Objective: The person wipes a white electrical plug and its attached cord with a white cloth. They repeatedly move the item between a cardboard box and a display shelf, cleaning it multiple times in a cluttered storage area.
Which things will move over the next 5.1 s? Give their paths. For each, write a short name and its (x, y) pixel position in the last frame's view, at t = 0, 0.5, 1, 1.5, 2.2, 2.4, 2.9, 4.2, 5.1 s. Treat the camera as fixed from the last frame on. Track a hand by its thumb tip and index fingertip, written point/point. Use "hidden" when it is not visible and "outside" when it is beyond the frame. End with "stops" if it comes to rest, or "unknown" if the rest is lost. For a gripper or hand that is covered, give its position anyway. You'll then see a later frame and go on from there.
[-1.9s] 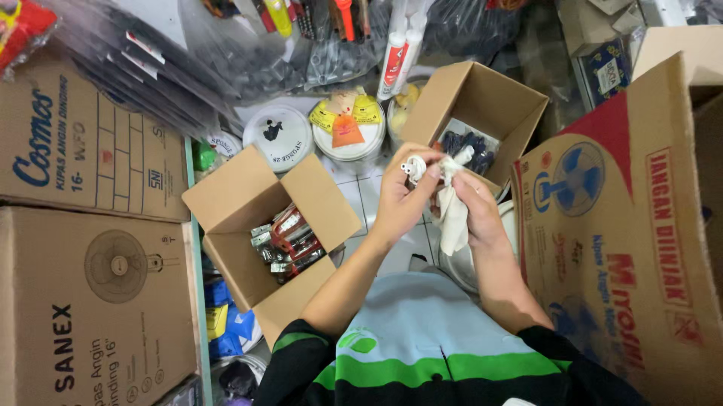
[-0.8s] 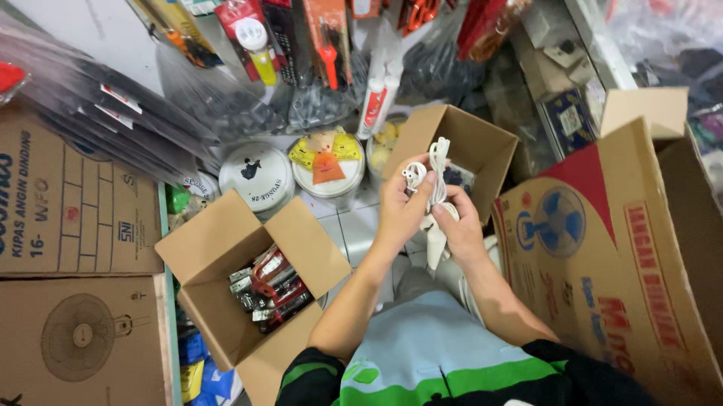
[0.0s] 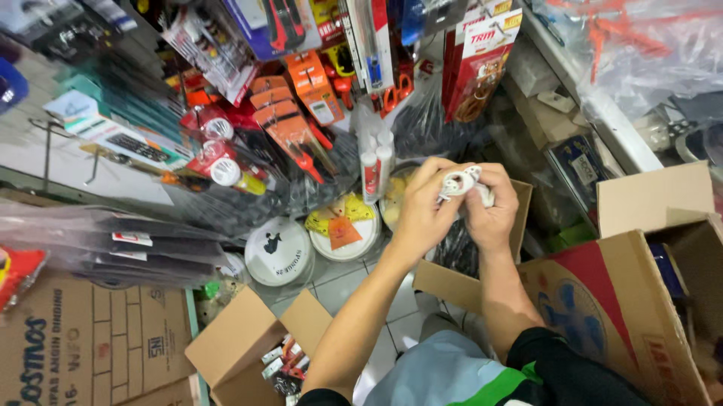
white cloth: (485, 194) (513, 63) outside outside outside outside outside (460, 50) (499, 54)
bundled white plug cord: (465, 178) (495, 32) outside outside outside hidden hidden hidden hidden
bundled white plug cord: (451, 186) (476, 43) outside outside outside outside outside outside outside
left hand: (461, 188)/(467, 168) (485, 45)/(490, 19) outside outside outside outside (457, 9)/outside (456, 7)/outside outside
right hand: (464, 184)/(469, 176) (498, 46)/(499, 44) outside outside outside outside outside (482, 19)/(481, 5) (551, 21)/(508, 10)

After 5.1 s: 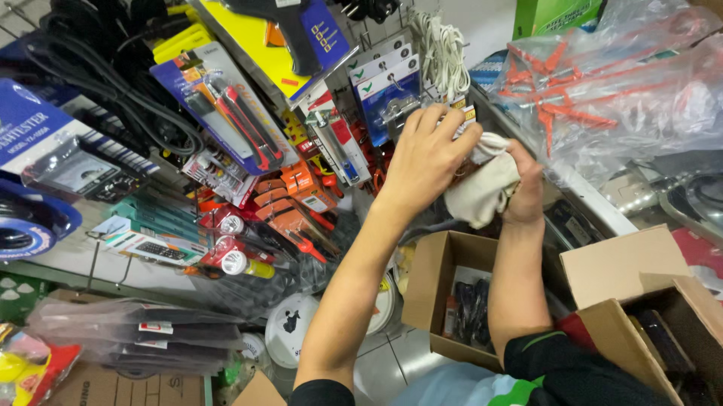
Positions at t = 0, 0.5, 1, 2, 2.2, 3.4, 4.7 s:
white cloth: (482, 189) (478, 155) (505, 120) (455, 209) (429, 253) outside outside
bundled white plug cord: (488, 144) (493, 88) (494, 75) hidden hidden hidden hidden
left hand: (466, 150)/(473, 129) (483, 135)/(467, 76) (484, 135)/(485, 85) (458, 231)/(444, 187) (440, 279)/(422, 237) outside (314, 390)/(311, 392)
right hand: (529, 167)/(487, 144) (497, 121)/(496, 103) (492, 106)/(507, 87) (480, 194)/(468, 179) (444, 237)/(433, 221) outside (327, 392)/(326, 377)

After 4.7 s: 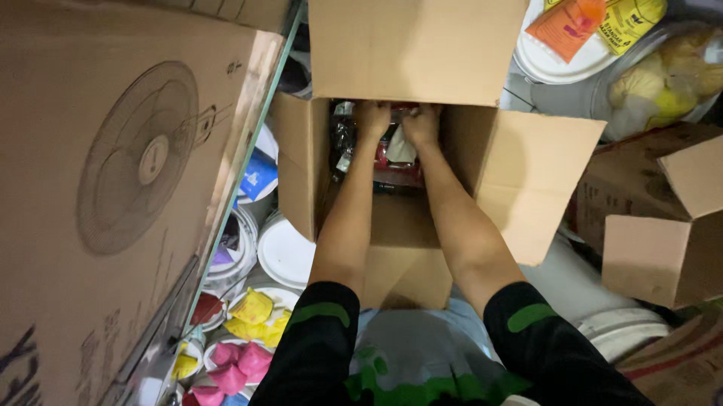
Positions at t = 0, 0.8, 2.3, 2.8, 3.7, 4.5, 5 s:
white cloth: (401, 144) (398, 139) outside outside outside outside outside
bundled white plug cord: hidden hidden (596, 372) (578, 372) (587, 401) outside outside
left hand: (393, 85)/(380, 78) (388, 91)/(369, 78) (591, 380)/(583, 377) (589, 387)/(587, 375) outside/(600, 400) outside outside
right hand: (402, 104)/(410, 84) (393, 130)/(401, 113) outside outside outside outside outside

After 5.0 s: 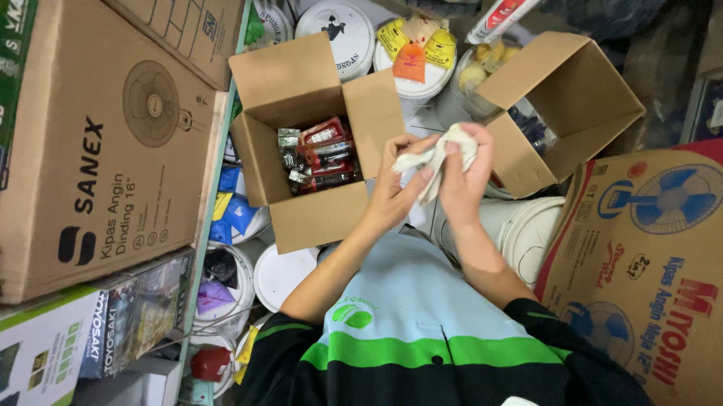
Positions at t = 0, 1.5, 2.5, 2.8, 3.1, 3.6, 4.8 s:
white cloth: (447, 155) (423, 181) (470, 152) (438, 161) (468, 155) (451, 165) (446, 160)
bundled white plug cord: (411, 161) (416, 159) (420, 160) (419, 183) (428, 170) (423, 182) (411, 177)
left hand: (429, 170)/(434, 145) (405, 167)/(408, 133) (420, 173)/(421, 169) (429, 187)/(428, 181) (428, 181)/(436, 175) (429, 183)/(429, 177) (422, 172)/(421, 165)
right hand: (452, 145)/(462, 129) (407, 171)/(405, 165) (475, 148)/(490, 130) (426, 161)/(432, 146) (484, 144)/(479, 129) (446, 157)/(451, 141) (440, 162)/(451, 134)

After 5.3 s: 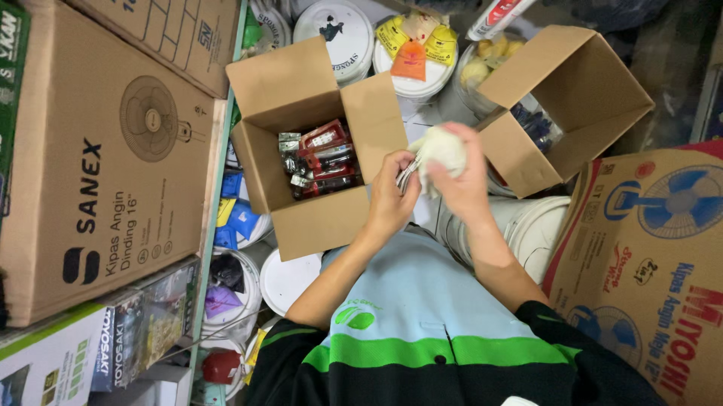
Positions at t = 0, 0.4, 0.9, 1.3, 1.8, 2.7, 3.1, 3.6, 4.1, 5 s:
white cloth: (441, 155) (440, 165) (448, 162) (462, 160) (446, 158) (449, 168) (473, 167) (475, 209) (483, 203) (551, 179)
bundled white plug cord: (407, 175) (409, 176) (416, 176) (425, 168) (419, 183) (420, 182) (440, 183) (475, 163) (498, 161) (560, 121)
left hand: (417, 173)/(410, 156) (422, 177)/(420, 155) (427, 176)/(425, 156) (426, 173)/(424, 172) (427, 184)/(424, 179) (431, 180)/(429, 179) (451, 186)/(452, 179) (474, 175)/(480, 170) (490, 173)/(502, 167) (557, 125)/(569, 110)
right hand: (432, 163)/(449, 131) (431, 165)/(441, 145) (438, 163)/(445, 147) (468, 146)/(475, 132) (434, 158)/(439, 141) (441, 167)/(442, 150) (469, 168)/(475, 151) (467, 205)/(470, 194) (467, 202)/(475, 181) (556, 167)/(563, 151)

